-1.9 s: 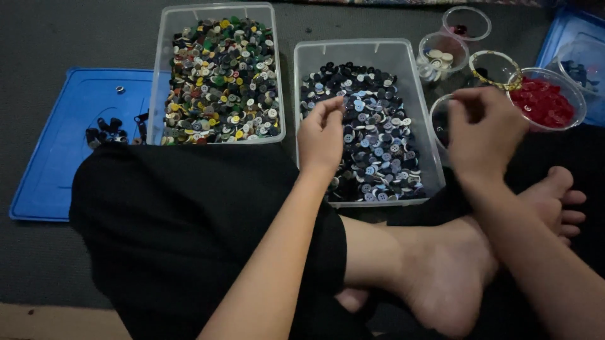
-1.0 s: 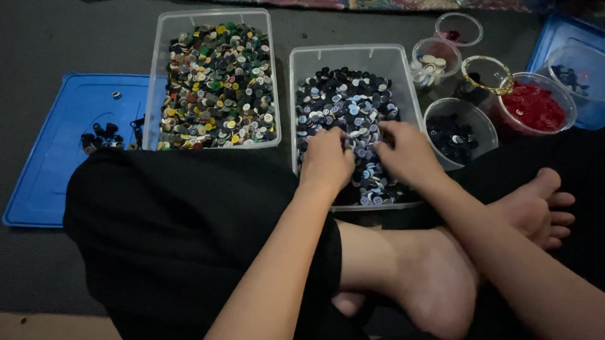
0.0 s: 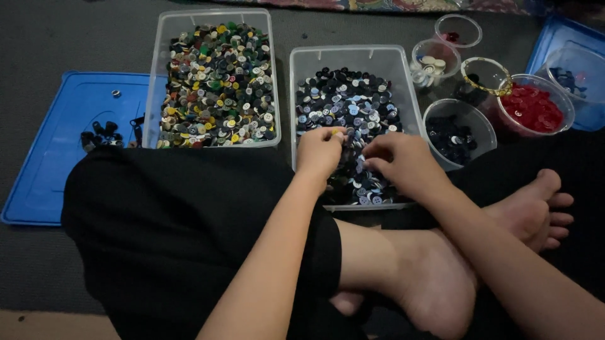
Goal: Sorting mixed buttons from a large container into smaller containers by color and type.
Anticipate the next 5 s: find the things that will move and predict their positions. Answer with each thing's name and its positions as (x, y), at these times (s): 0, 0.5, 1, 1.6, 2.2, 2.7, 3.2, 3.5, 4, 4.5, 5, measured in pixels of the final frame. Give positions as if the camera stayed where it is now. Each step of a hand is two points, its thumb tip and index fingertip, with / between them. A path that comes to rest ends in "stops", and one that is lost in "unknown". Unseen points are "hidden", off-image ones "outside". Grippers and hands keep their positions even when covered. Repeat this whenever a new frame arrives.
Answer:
bunch of dark buttons: hidden (344, 144) (344, 145) (351, 148) (357, 149) (356, 149) (349, 145) (348, 144) (349, 143) (357, 149) (356, 144)
left hand: (340, 136)/(346, 131) (334, 135)/(342, 128) (340, 134)/(343, 121) (341, 128)/(356, 124) (349, 122)/(368, 130) (344, 127)/(363, 127) (341, 126)/(354, 124) (338, 124)/(354, 124) (340, 123)/(355, 121) (341, 121)/(355, 122) (349, 127)/(365, 132)
right hand: (371, 163)/(366, 156) (365, 146)/(360, 136) (378, 128)/(376, 123) (479, 110)/(470, 112) (402, 117)/(409, 96) (419, 121)/(426, 105) (462, 149)/(461, 148) (454, 147)/(472, 149) (477, 107)/(475, 104) (355, 160)/(353, 136) (371, 143)/(366, 143)

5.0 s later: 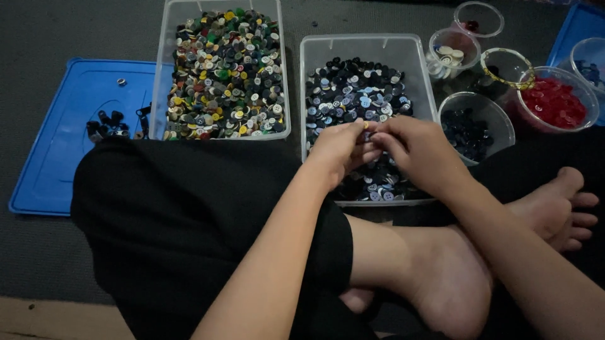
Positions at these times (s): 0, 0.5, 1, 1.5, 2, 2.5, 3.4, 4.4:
left hand: (358, 120)/(374, 125) (373, 119)/(375, 125) (368, 119)/(371, 123) (378, 127)/(384, 119) (381, 125)/(380, 123) (374, 121)/(374, 127) (373, 128)/(376, 125) (375, 123)/(382, 117)
right hand: (381, 137)/(376, 137) (388, 126)/(385, 124) (394, 127)/(387, 120) (394, 123)/(389, 124) (395, 120)/(390, 115) (453, 95)/(457, 102) (459, 104)/(466, 86) (398, 114)/(398, 107)

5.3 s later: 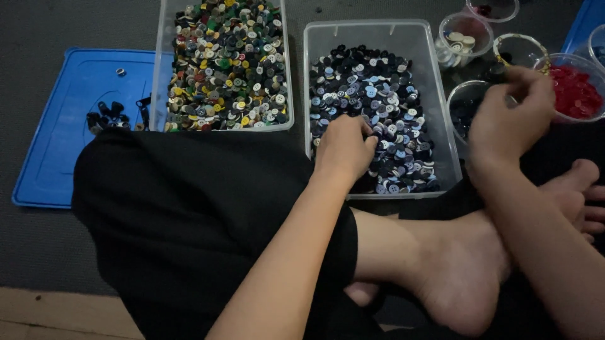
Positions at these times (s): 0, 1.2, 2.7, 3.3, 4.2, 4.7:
left hand: (370, 141)/(367, 139) (381, 115)/(377, 111) (366, 106)/(366, 95) (373, 108)/(378, 100) (382, 120)/(387, 109) (369, 117)/(374, 94)
right hand: (505, 91)/(509, 73) (393, 114)/(389, 105) (538, 76)/(517, 97) (451, 82)/(460, 71) (392, 115)/(388, 101) (391, 115)/(390, 111)

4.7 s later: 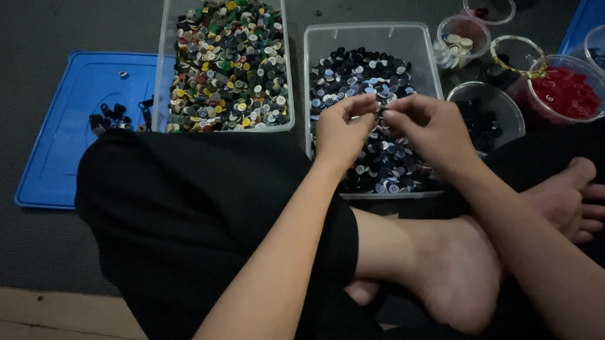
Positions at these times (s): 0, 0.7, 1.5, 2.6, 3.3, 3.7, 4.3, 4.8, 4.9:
bunch of dark and blue buttons: hidden hidden hidden (383, 105) (377, 109) (370, 122) hidden hidden hidden
left hand: (367, 119)/(371, 97) (376, 119)/(387, 96) (363, 136)/(366, 135) (374, 104)/(372, 97) (375, 104)/(373, 99) (370, 104)/(373, 103) (379, 107)/(382, 107) (371, 112)/(371, 115) (373, 114)/(372, 115)
right hand: (389, 117)/(388, 113) (419, 104)/(417, 98) (499, 97)/(513, 89) (397, 113)/(388, 100) (401, 107)/(405, 104) (407, 100)/(412, 92) (390, 110)/(388, 103) (393, 110)/(389, 109) (390, 115)/(386, 115)

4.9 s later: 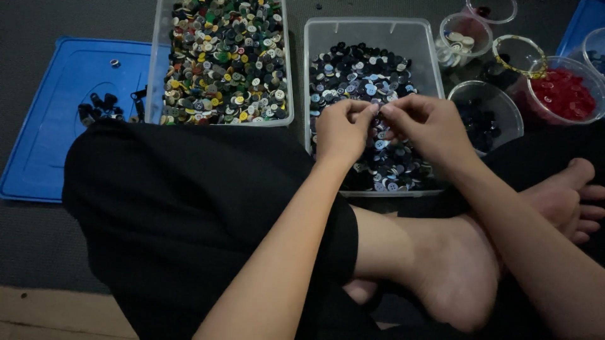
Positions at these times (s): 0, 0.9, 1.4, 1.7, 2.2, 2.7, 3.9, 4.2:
left hand: (373, 111)/(371, 112) (362, 125)/(365, 98) (354, 120)/(358, 95) (361, 110)/(363, 94) (359, 115)/(359, 89) (356, 116)/(364, 107) (359, 122)/(361, 113) (362, 131)/(366, 121)
right hand: (389, 112)/(385, 112) (495, 82)/(501, 80) (501, 90)/(511, 85) (491, 100)/(495, 82) (374, 120)/(374, 98) (459, 81)/(468, 71) (458, 85)/(464, 89) (478, 93)/(494, 78)

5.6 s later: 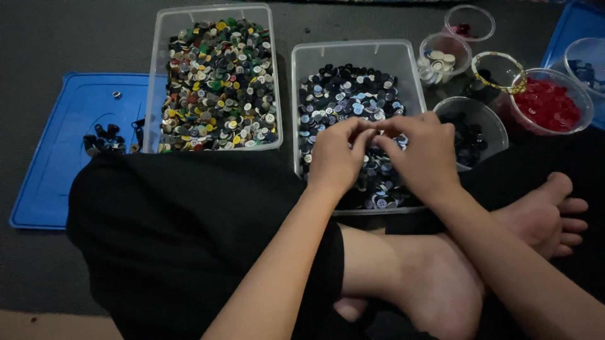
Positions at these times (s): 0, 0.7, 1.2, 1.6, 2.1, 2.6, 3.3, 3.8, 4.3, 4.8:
left hand: (371, 134)/(376, 132) (361, 147)/(365, 140) (363, 152)/(363, 150) (358, 147)/(357, 144) (355, 125)/(357, 122) (365, 130)/(366, 114) (358, 148)/(354, 143) (360, 141)/(353, 140) (354, 148)/(349, 142) (357, 146)/(356, 143)
right hand: (379, 141)/(379, 127) (465, 105)/(472, 107) (392, 151)/(394, 138) (393, 141)/(401, 141) (447, 105)/(459, 116) (395, 118)/(403, 120) (383, 152)/(383, 143) (383, 148)/(385, 142) (378, 150)/(381, 144) (380, 145)/(383, 143)

